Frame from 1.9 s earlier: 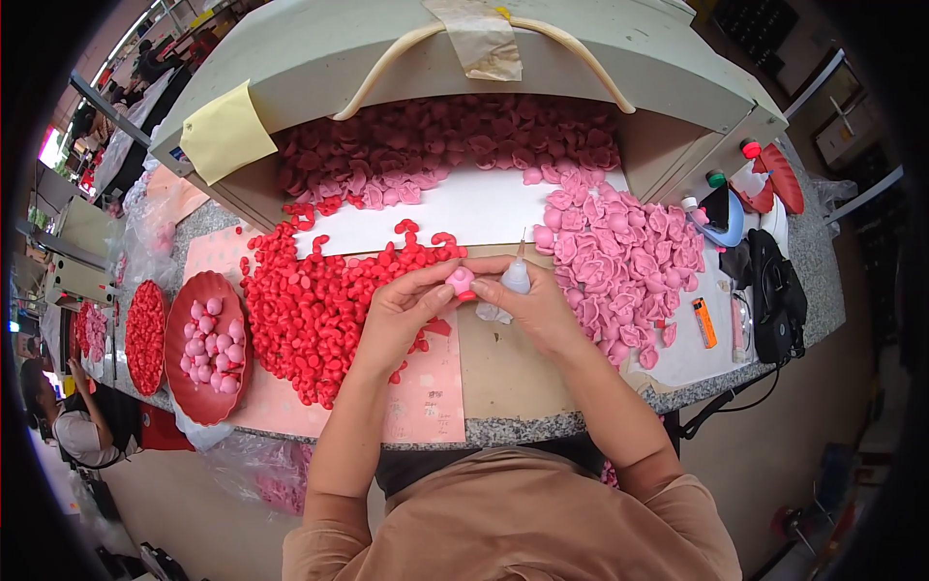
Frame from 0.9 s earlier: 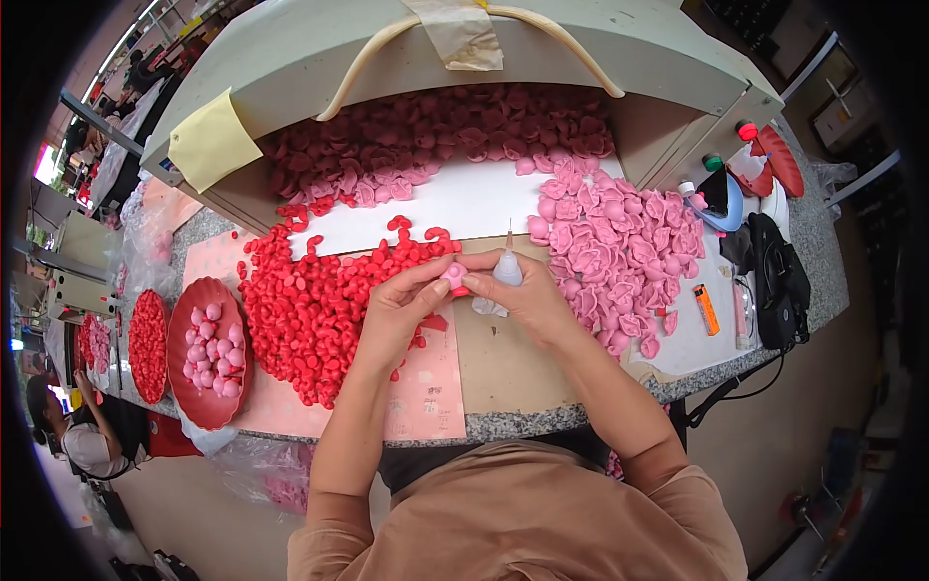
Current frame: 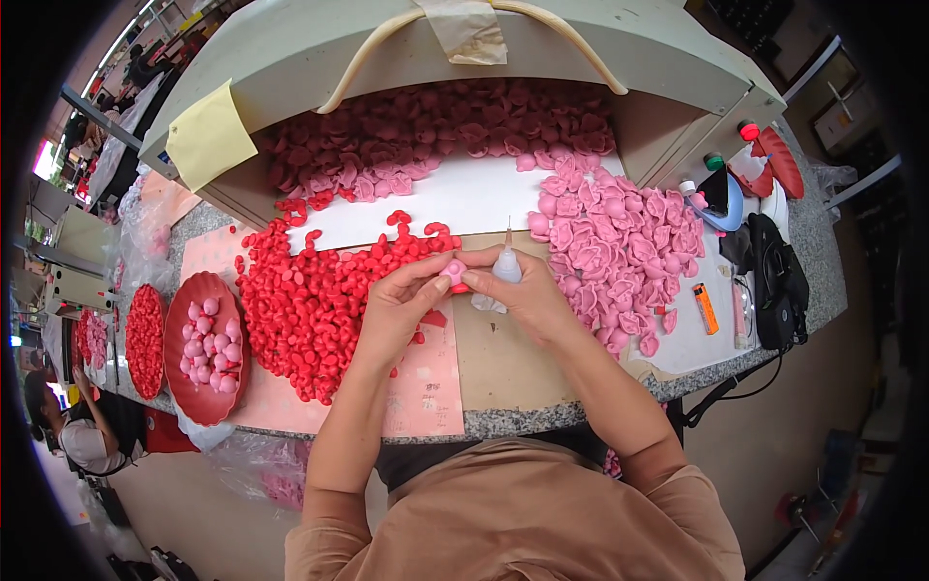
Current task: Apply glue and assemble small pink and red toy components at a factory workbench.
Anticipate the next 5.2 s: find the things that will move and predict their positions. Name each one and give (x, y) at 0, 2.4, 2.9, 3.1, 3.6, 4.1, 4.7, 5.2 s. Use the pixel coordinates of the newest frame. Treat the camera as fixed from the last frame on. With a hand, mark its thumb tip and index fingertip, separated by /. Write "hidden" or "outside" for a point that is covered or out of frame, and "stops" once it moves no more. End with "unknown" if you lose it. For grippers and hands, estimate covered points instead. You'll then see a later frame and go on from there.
small translucent glue bottle with needle tip: (507, 266) hidden (505, 278) (500, 289) (502, 289) (536, 277) (529, 274) (566, 264)
round pink toy with red base: (454, 275) hidden (452, 264) (447, 265) (448, 265) (254, 309) hidden hidden

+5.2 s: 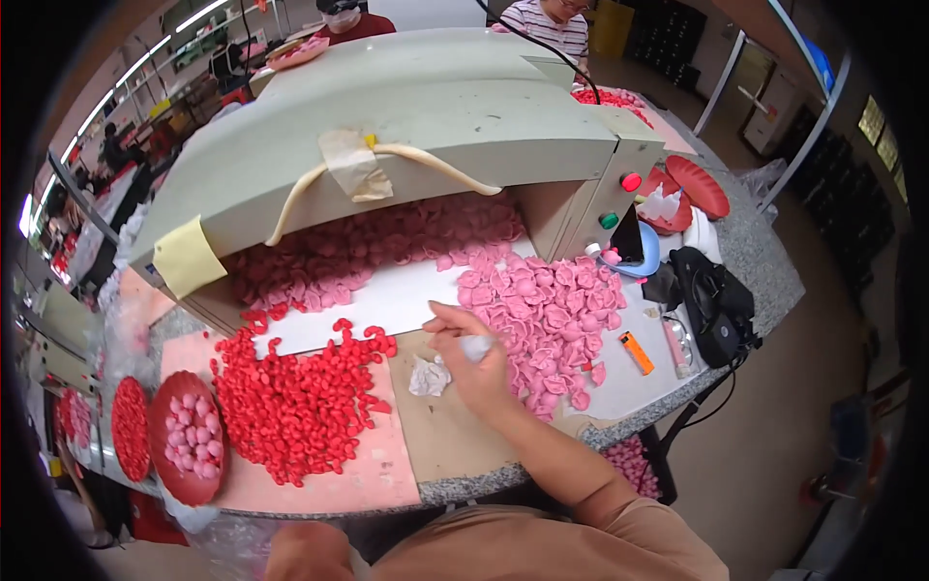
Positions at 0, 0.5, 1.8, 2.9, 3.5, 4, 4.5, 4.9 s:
small translucent glue bottle with needle tip: (476, 346) (536, 306) (403, 348) (433, 331) (415, 361) (420, 352) (416, 356) (411, 361)
pink plastic half shell: hidden hidden (317, 350) (365, 365) (373, 369) stops
small curved red plastic piece: hidden hidden (387, 351) (402, 336) (383, 364) (390, 359) (386, 362) (382, 367)
left hand: outside (436, 276)/(438, 254) (306, 355)/(318, 326) (370, 366)/(370, 341) (373, 372)/(370, 363) (375, 371)/(370, 364) (368, 365)/(370, 362) (364, 365)/(362, 364)
right hand: (452, 331)/(450, 300) (532, 283)/(517, 271) (402, 356)/(406, 338) (405, 341)/(403, 334) (387, 374)/(385, 359) (392, 363)/(388, 353) (390, 363)/(387, 360) (385, 368)/(383, 363)

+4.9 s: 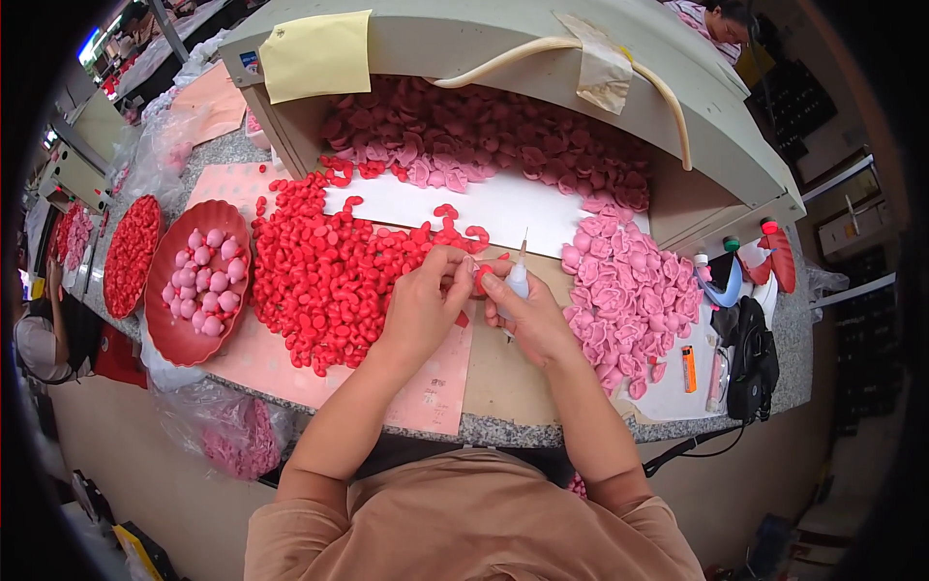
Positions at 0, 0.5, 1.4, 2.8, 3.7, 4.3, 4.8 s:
small translucent glue bottle with needle tip: (515, 283) (519, 279) (513, 281) (506, 288) (513, 283) (539, 265) (572, 257)
pink plastic half shell: (472, 273) (479, 275) hidden hidden (479, 267) (456, 259) (475, 269)
small curved red plastic piece: (482, 276) (490, 271) (489, 280) (483, 282) (459, 273) (442, 267) (460, 266)
left hand: (466, 266)/(461, 264) (474, 267)/(464, 270) (475, 268)/(462, 279) (472, 278)/(460, 281) (471, 275)/(466, 251) (421, 238)/(456, 230) (450, 248)/(481, 247)
right hand: (487, 279)/(479, 272) (491, 275)/(483, 270) (487, 282)/(482, 278) (474, 291)/(471, 281) (492, 276)/(475, 277) (512, 272)/(520, 258) (565, 259)/(566, 256)

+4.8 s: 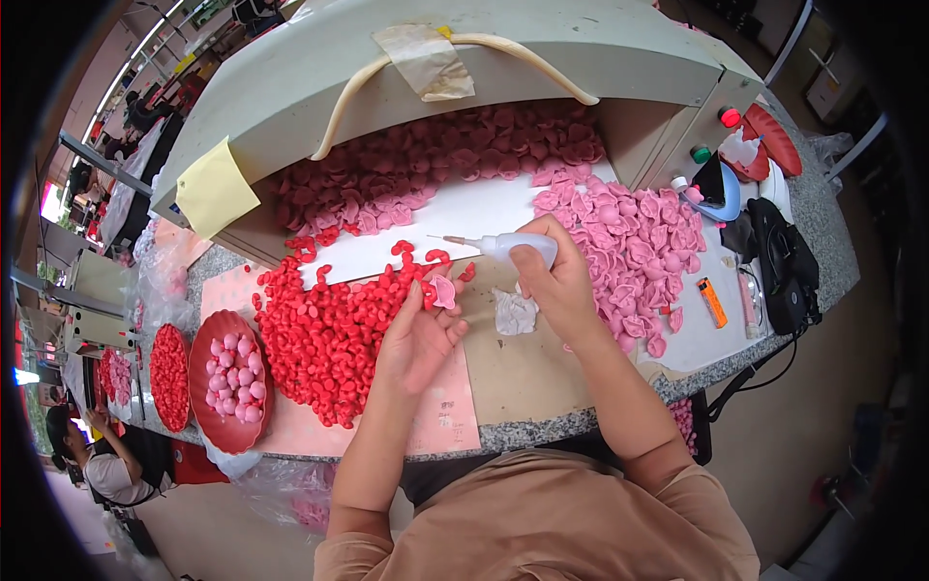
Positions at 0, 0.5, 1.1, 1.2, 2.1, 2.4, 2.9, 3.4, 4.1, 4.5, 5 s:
small translucent glue bottle with needle tip: (518, 248) (514, 261) (509, 265) stops
small curved red plastic piece: (428, 295) (438, 296) (441, 297) (440, 297) (437, 296) (437, 295) (438, 297) (439, 298) (452, 291) stops
left hand: (409, 283)/(443, 268) (421, 284)/(455, 278) (425, 285)/(458, 279) unknown
right hand: (508, 254)/(514, 249) (492, 268)/(512, 261) (486, 270)/(506, 265) (485, 272)/(506, 265) (484, 276)/(504, 269) stops

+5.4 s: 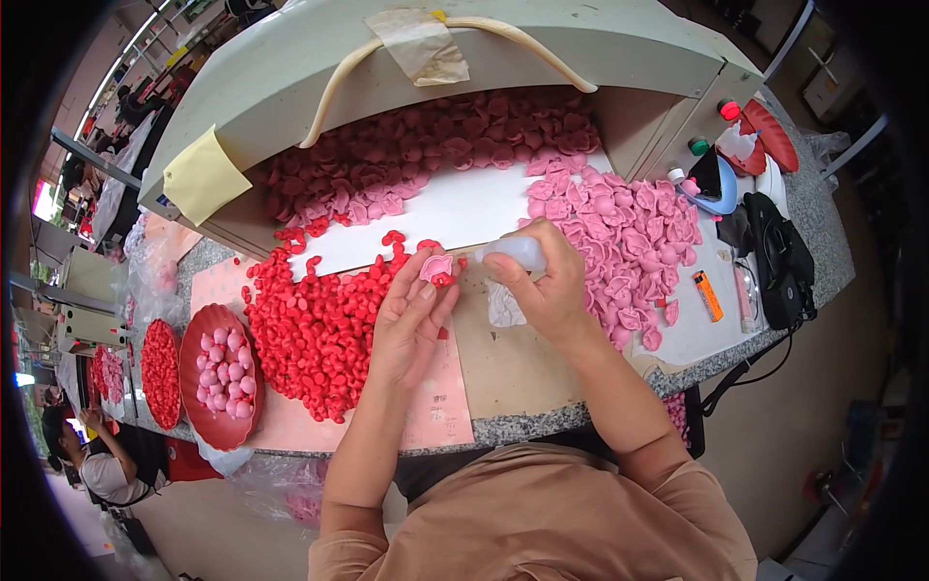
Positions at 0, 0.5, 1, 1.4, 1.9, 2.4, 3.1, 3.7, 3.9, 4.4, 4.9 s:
small translucent glue bottle with needle tip: (512, 254) (510, 255) (507, 257) (504, 260) (506, 258) (504, 260) (578, 225) (536, 318) (503, 335) (505, 342) (518, 348)
pink plastic half shell: (437, 267) (436, 267) (435, 267) (434, 266) (432, 265) (437, 269) (426, 268) (395, 253) (395, 250) (403, 253) (401, 255)
small curved red plastic piece: (441, 279) (441, 278) (441, 278) (440, 278) (437, 277) (433, 284) (419, 281) (391, 267) stops
pink plastic half shell: hidden hidden hidden hidden hidden hidden hidden (503, 324) (476, 347) (489, 350) (494, 358)
right hand: (488, 259)/(509, 250) (482, 261)/(507, 250) (481, 263)/(505, 253) (478, 269)/(499, 259) (481, 265)/(502, 255) (481, 266)/(503, 261) (563, 226)/(575, 220) (509, 334)/(510, 317) (482, 356)/(488, 343) (497, 358)/(493, 337) (504, 368)/(491, 344)

